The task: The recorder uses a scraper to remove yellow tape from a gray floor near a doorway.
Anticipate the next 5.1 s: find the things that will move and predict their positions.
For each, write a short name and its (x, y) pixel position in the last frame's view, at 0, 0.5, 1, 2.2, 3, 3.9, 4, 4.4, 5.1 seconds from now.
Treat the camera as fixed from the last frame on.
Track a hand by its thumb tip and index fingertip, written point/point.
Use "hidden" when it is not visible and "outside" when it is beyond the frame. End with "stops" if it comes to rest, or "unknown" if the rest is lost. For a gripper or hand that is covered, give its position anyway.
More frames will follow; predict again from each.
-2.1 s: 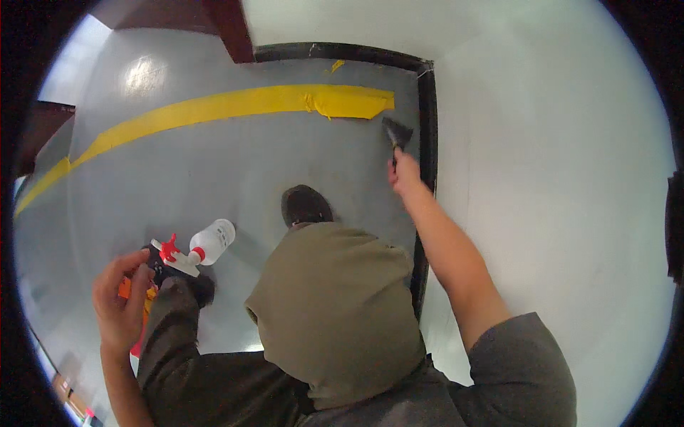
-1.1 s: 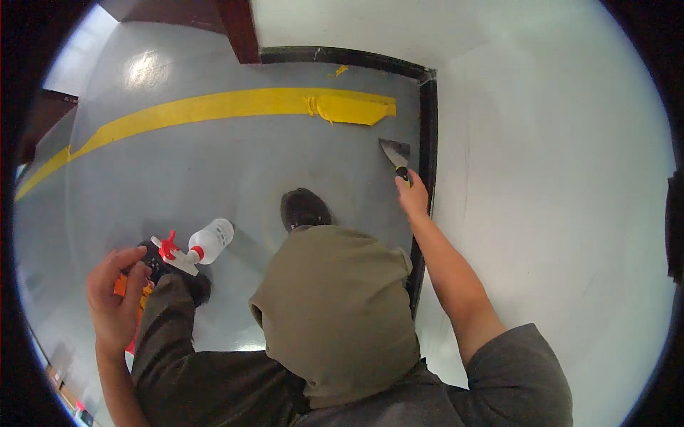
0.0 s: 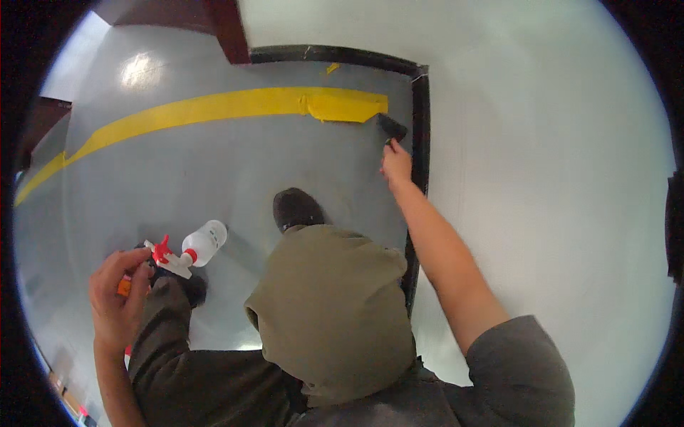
metal scraper with black and yellow handle: (391, 135) (384, 132) (382, 147) (384, 131) (389, 148) (393, 137) (387, 143) (386, 157) (392, 160)
left hand: (139, 269)/(143, 256) (135, 273)/(136, 260) (135, 272)/(139, 260) (130, 281)/(131, 266) (135, 285)/(136, 271) (133, 274)/(136, 261) (133, 280)/(135, 267) (136, 275)/(139, 261) (141, 267)/(143, 255)
right hand: (387, 149)/(394, 141) (377, 140)/(387, 134) (371, 154)/(383, 148) (375, 144)/(382, 137) (388, 158)/(393, 147) (389, 155)/(393, 145) (387, 166)/(392, 155) (382, 164)/(389, 153) (387, 174)/(387, 170)

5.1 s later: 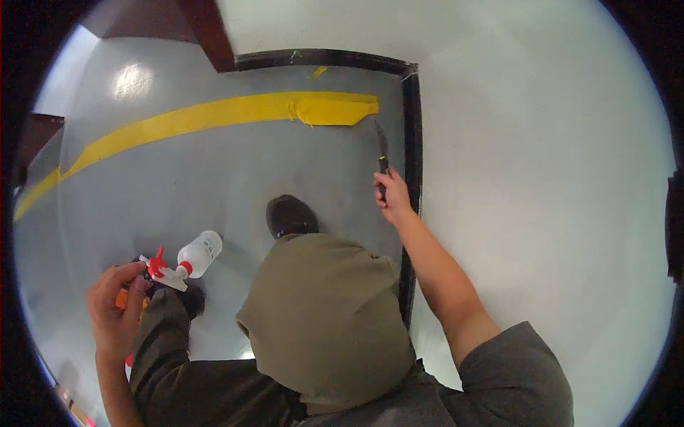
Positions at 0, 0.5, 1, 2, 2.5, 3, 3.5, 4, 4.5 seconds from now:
metal scraper with black and yellow handle: (384, 157) (383, 172) (387, 159) (379, 138) (384, 147) (379, 129) (381, 128) (353, 120) (384, 163)
left hand: (136, 281)/(137, 269) (134, 282)/(137, 270) (131, 283)/(132, 271) (131, 294)/(132, 282) (127, 295)/(127, 283) (133, 294)/(135, 280) (130, 301)/(131, 286) (126, 302)/(124, 287) (130, 304)/(130, 290)
right hand: (379, 171)/(379, 167) (386, 180)/(381, 182) (392, 159)/(388, 164) (384, 147)/(380, 153) (378, 157)/(375, 164) (374, 137)/(369, 143) (375, 142)/(386, 138) (349, 156)/(360, 135) (386, 173)/(381, 178)

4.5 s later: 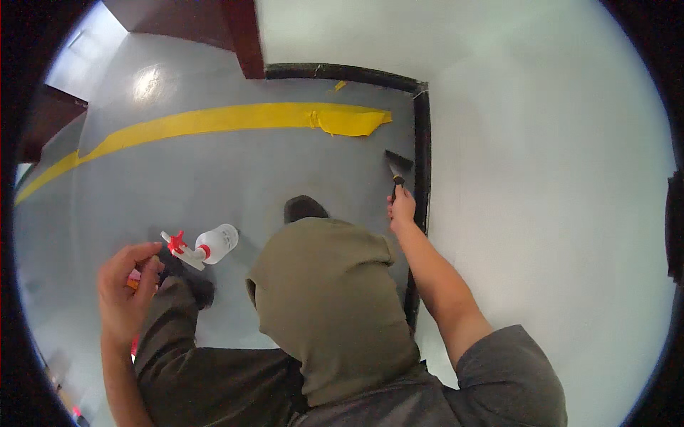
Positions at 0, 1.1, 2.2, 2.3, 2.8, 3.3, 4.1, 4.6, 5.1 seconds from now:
metal scraper with black and yellow handle: (398, 174) (192, 96) (51, 250) (55, 252) (59, 239) (65, 234) (67, 247) (76, 251) (78, 239)
white spray bottle with red trigger: (211, 247) (211, 247) (206, 243) (205, 246) (190, 179) (331, 139) (241, 122) (350, 118) (397, 230)
left hand: (150, 262)/(154, 248) (132, 240)/(140, 223) (71, 269)/(75, 254) (73, 271)/(77, 257) (79, 260)/(79, 250) (82, 253)/(82, 247) (82, 261)/(83, 256) (80, 252)/(84, 249) (86, 244)/(89, 245)
right hand: (399, 183)/(394, 188) (229, 120)/(233, 106) (201, 260)/(186, 221) (197, 259)/(183, 227) (153, 175)/(140, 161) (260, 131)/(263, 120) (169, 98)/(182, 97) (316, 75)/(319, 67) (395, 191)/(395, 189)

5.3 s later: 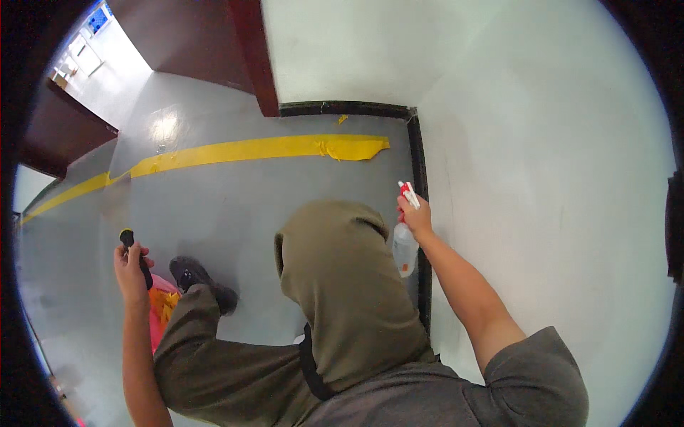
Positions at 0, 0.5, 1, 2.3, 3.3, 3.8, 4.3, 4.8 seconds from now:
metal scraper with black and yellow handle: (126, 234) (122, 226) (106, 231) (160, 144) (387, 184) (394, 177) (398, 172) (398, 168)
white spray bottle with red trigger: (406, 235) (369, 182) (323, 174) (229, 221) stops
left hand: (135, 241)/(135, 243) (133, 241)/(131, 239) (119, 241)/(118, 240) (162, 161)/(176, 155) (210, 213)/(216, 203) (198, 190)/(205, 180) (201, 201)/(208, 192) (208, 200)/(215, 191)
right hand: (399, 197)/(399, 199) (356, 187)/(358, 183) (299, 161)/(299, 157) (176, 177)/(179, 180) (390, 194)/(392, 200) (393, 188)/(395, 191) (397, 181)/(398, 186) (397, 177)/(398, 181)

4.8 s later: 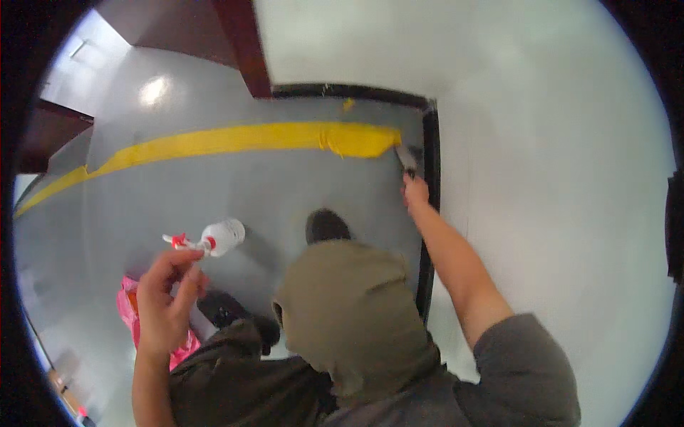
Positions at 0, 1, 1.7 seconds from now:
metal scraper with black and yellow handle: (408, 164) (410, 166) (404, 191)
right hand: (407, 175)/(406, 179) (404, 178)/(401, 186) (399, 202)/(399, 206)

